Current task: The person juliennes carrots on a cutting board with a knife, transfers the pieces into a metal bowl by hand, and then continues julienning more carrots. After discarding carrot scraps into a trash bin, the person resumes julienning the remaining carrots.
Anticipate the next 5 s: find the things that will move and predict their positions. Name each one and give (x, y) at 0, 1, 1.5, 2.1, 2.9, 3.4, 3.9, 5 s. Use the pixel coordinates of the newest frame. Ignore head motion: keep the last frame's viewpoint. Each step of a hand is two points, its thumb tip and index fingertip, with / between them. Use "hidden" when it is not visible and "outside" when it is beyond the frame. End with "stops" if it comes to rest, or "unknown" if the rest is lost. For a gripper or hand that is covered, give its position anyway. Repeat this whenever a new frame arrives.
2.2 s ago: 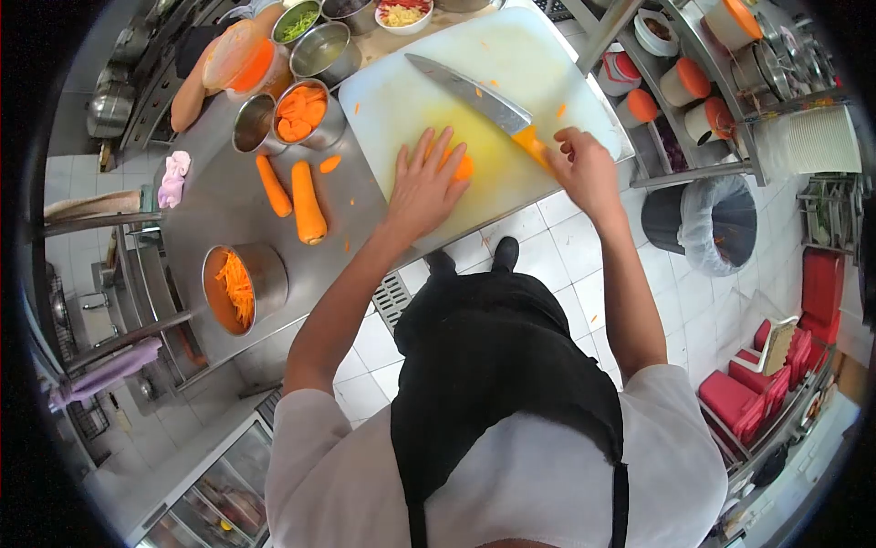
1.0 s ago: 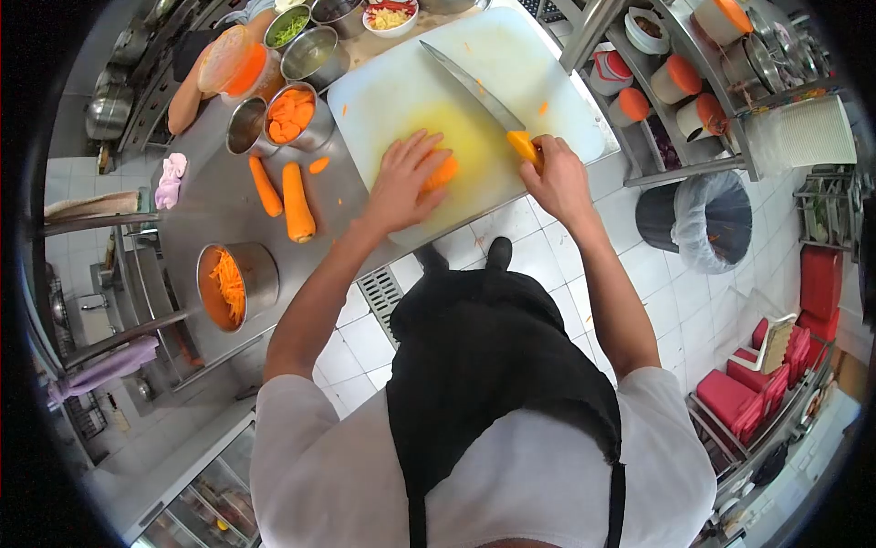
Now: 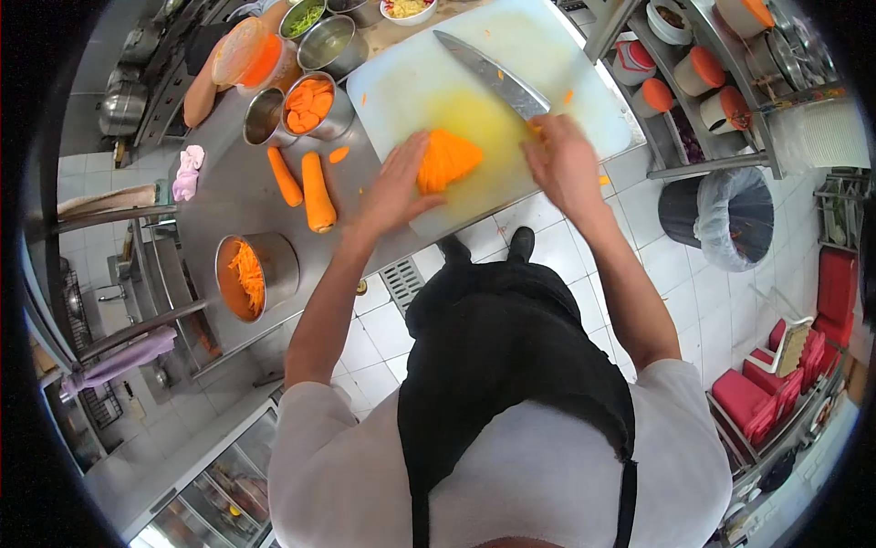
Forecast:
chef's knife with orange handle: (520, 95) (525, 100) (522, 97) (488, 117) (527, 93) stops
left hand: (440, 203)/(425, 137) (465, 179)/(449, 132) (450, 165)/(439, 133) (449, 172)/(449, 158) (417, 158)/(417, 126) (422, 194)/(403, 150) (403, 175)/(405, 141) (452, 182)/(448, 135)
right hand: (526, 149)/(534, 121) (473, 177)/(477, 157) (528, 142)/(538, 122) (516, 175)/(517, 139) (555, 159)/(552, 116) (508, 166)/(512, 121) (468, 177)/(473, 143) (460, 169)/(468, 163)

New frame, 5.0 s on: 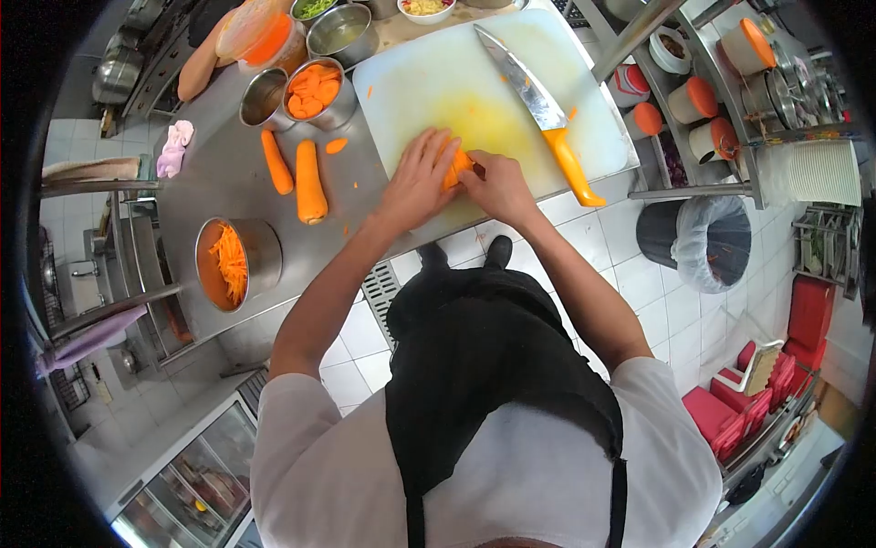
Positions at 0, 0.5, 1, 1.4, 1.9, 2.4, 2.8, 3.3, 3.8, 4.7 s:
chef's knife with orange handle: (543, 108) (543, 108) (543, 108) (541, 107) (513, 119) (518, 130) (521, 135) (555, 100) stops
left hand: (450, 185)/(454, 138) (457, 182)/(451, 141) (456, 179)/(453, 153) (458, 178)/(455, 155) (462, 176)/(460, 146) (470, 185)/(476, 149) (474, 177)/(477, 138) (473, 176)/(470, 148) (466, 176)/(463, 148) (463, 177)/(467, 137)
right hand: (462, 173)/(470, 169) (470, 169)/(475, 152) (472, 169)/(473, 149) (555, 164)/(572, 143) (527, 180)/(537, 142) (536, 191)/(544, 151) (538, 196)/(548, 153) (562, 143)/(566, 115) (481, 167)/(492, 155) (481, 163)/(481, 151)

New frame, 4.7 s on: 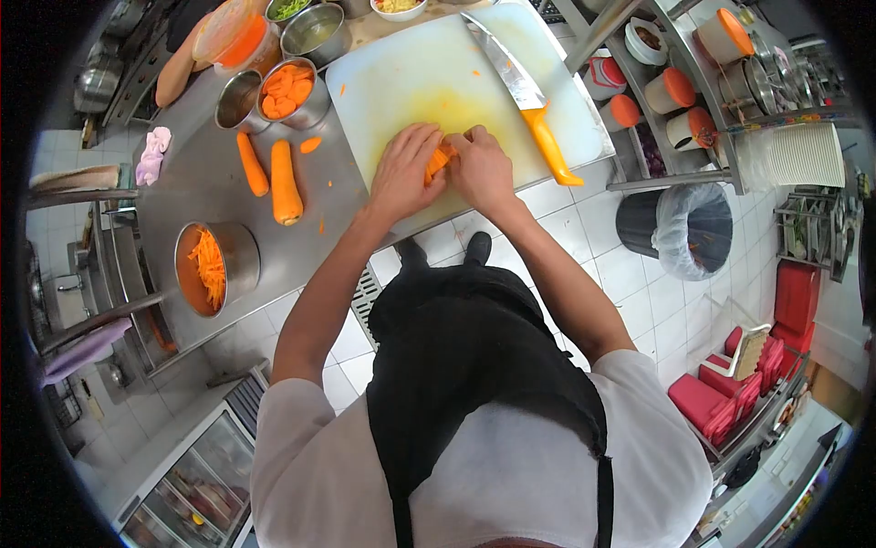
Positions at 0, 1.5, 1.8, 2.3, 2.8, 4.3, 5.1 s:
chef's knife with orange handle: (524, 90) (449, 139) (444, 135) (445, 143) (439, 135) (437, 147) (430, 135)
left hand: (436, 171)/(439, 130) (428, 168)/(424, 159) (428, 168)/(424, 158) (428, 168)/(423, 158) stops
right hand: (454, 157)/(453, 144) (477, 206)/(475, 154) (471, 205)/(468, 153) (472, 212)/(469, 158) (466, 194)/(461, 141) (468, 203)/(461, 147) (454, 195)/(450, 142)

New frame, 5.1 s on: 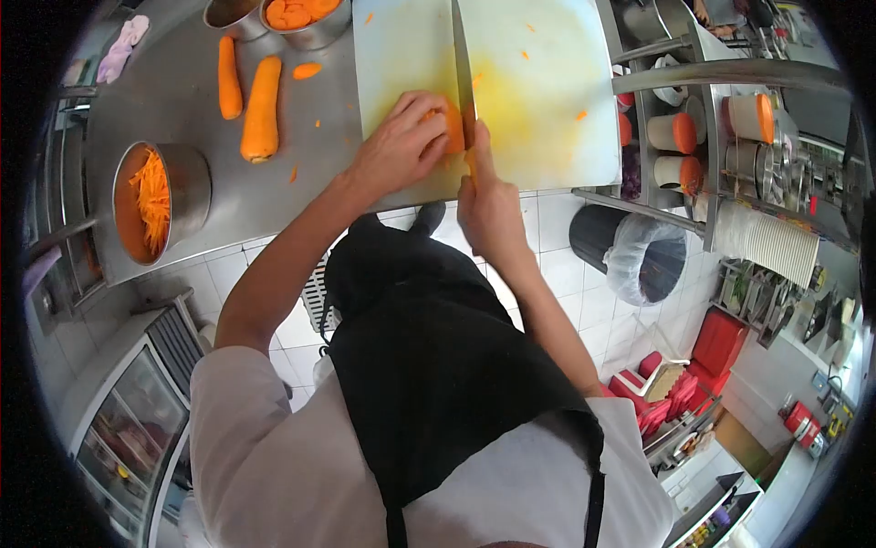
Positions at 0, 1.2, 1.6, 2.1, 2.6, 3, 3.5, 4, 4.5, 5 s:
chef's knife with orange handle: (467, 110) (463, 102) (488, 112) (478, 116) (480, 117) (477, 121) (472, 122) (469, 119) (472, 120) (459, 105)
left hand: (440, 140)/(437, 130) (439, 138)/(436, 129) (440, 154)/(442, 102) (445, 160)/(436, 93) (413, 126)/(396, 95) (395, 119)/(398, 104) (402, 127)/(399, 101) (424, 141)/(424, 98) (433, 142)/(435, 124) (433, 139)/(428, 130)
right hand: (466, 182)/(485, 125) (465, 173)/(484, 115) (494, 178)/(510, 119) (485, 190)/(501, 131) (483, 192)/(500, 135) (481, 195)/(499, 136) (477, 194)/(497, 136) (474, 193)/(494, 135) (480, 188)/(495, 127) (463, 190)/(479, 131)

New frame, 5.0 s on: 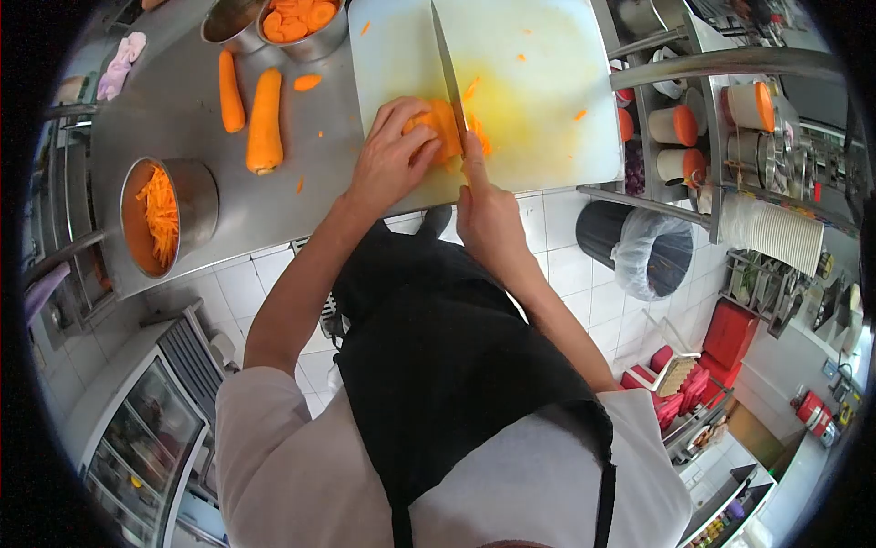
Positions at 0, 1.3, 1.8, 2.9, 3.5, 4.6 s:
left hand: (435, 145)/(429, 136) (432, 145)/(427, 137) (431, 146)/(426, 139) (430, 144)/(424, 137) (428, 143)/(423, 135) (420, 138)/(410, 105)

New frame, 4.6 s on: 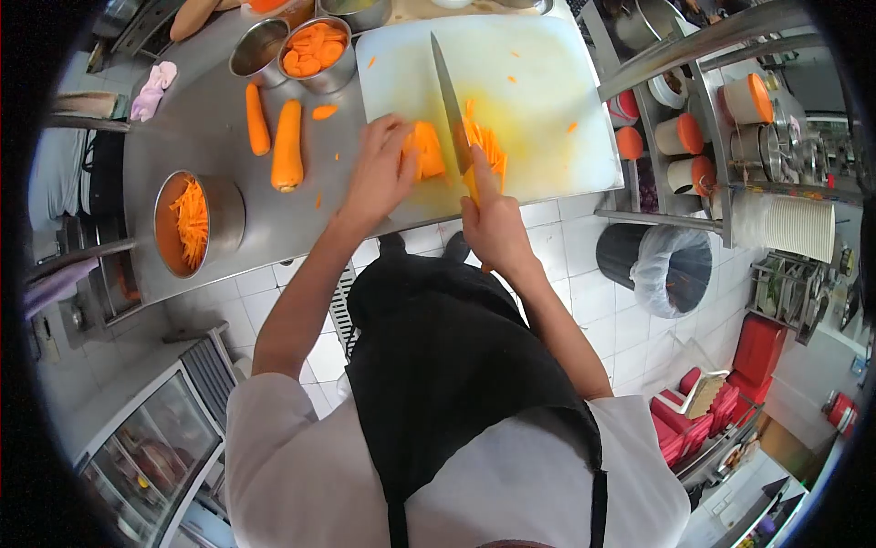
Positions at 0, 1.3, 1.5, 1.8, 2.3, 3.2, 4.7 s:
chef's knife with orange handle: (460, 137) (438, 140) (435, 136) (442, 145) (435, 136) (433, 140) (427, 136)
left hand: (421, 156)/(410, 127) (414, 163)/(415, 154) stops
right hand: (467, 204)/(482, 149) (451, 208)/(458, 149) (449, 206)/(456, 150) (457, 209)/(464, 153) (445, 206)/(454, 146) (450, 200)/(455, 137) (440, 205)/(449, 148)

